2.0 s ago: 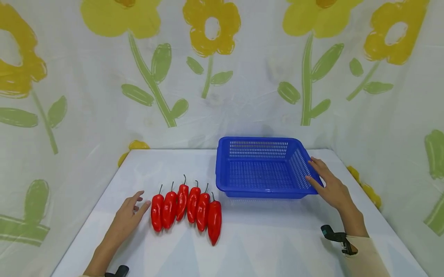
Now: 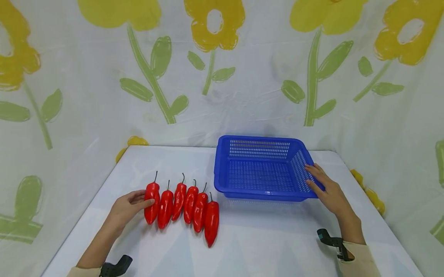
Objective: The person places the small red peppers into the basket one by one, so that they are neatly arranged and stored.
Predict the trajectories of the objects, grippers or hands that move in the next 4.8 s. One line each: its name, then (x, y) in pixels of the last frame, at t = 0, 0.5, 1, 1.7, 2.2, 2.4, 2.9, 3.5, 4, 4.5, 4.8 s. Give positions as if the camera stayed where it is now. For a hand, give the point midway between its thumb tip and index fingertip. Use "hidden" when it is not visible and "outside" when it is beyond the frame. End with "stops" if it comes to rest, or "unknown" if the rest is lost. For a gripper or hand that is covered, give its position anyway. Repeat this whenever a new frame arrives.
small red pepper: (151, 203) (167, 192) (190, 179) (213, 170) (234, 166) (242, 163) (257, 165) (273, 168) (279, 169) (285, 173) (287, 175)
left hand: (147, 198) (163, 186) (185, 175) (210, 164) (231, 160) (238, 158) (255, 160) (270, 164) (277, 165) (283, 170) (284, 172)

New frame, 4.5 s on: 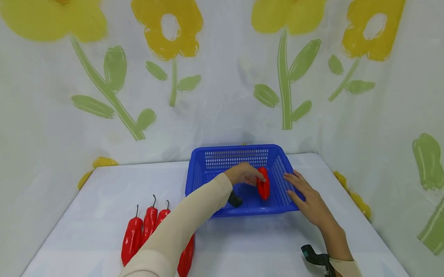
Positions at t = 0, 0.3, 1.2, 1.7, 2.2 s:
left hand: (262, 179) (264, 181) (261, 176) (260, 172) (245, 168)

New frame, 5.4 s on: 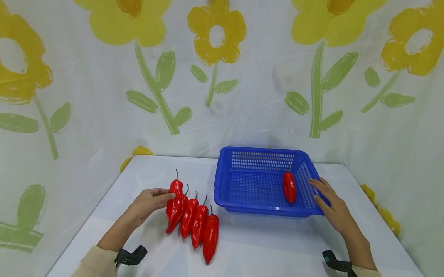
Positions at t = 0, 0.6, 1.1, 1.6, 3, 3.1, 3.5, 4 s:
small red pepper: (175, 200) (195, 189) (209, 182) (225, 176) (262, 178) (264, 179) (270, 179) (273, 184)
left hand: (170, 195) (190, 184) (205, 176) (221, 171) (261, 174) (263, 174) (268, 174) (272, 179)

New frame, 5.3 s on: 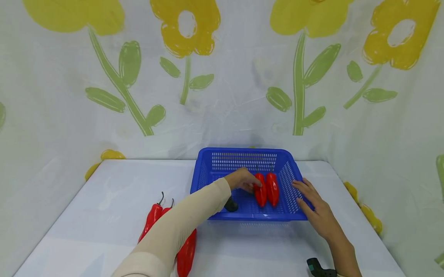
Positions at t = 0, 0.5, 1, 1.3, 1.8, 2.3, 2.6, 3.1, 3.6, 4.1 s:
left hand: (256, 184) (255, 181) (247, 169) (243, 175) (231, 178) (218, 178) (205, 180) (188, 183) (174, 187) (164, 188)

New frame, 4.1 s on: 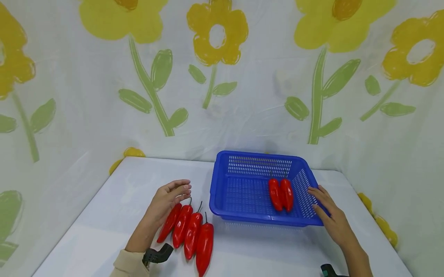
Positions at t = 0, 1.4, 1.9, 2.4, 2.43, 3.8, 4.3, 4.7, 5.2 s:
small red pepper: (169, 222) (169, 222) (169, 222) (169, 219) (168, 219) (197, 191) (220, 184) (236, 174) (241, 175)
left hand: (186, 185) (169, 209) (170, 213) (169, 211) (169, 210) (195, 180) (218, 172) (232, 163) (238, 165)

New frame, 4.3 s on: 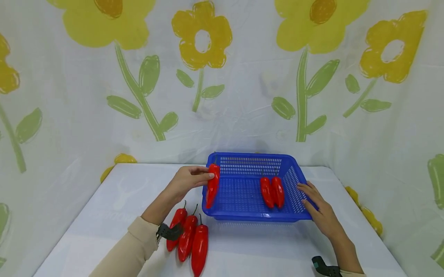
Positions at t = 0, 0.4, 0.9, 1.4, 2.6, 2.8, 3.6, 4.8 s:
small red pepper: (212, 185) (228, 174) (233, 175) (242, 181) (254, 190) (255, 191) (259, 193) (258, 193)
left hand: (211, 173) (224, 163) (229, 165) (241, 172) (252, 181) (252, 181) (254, 181) (246, 172)

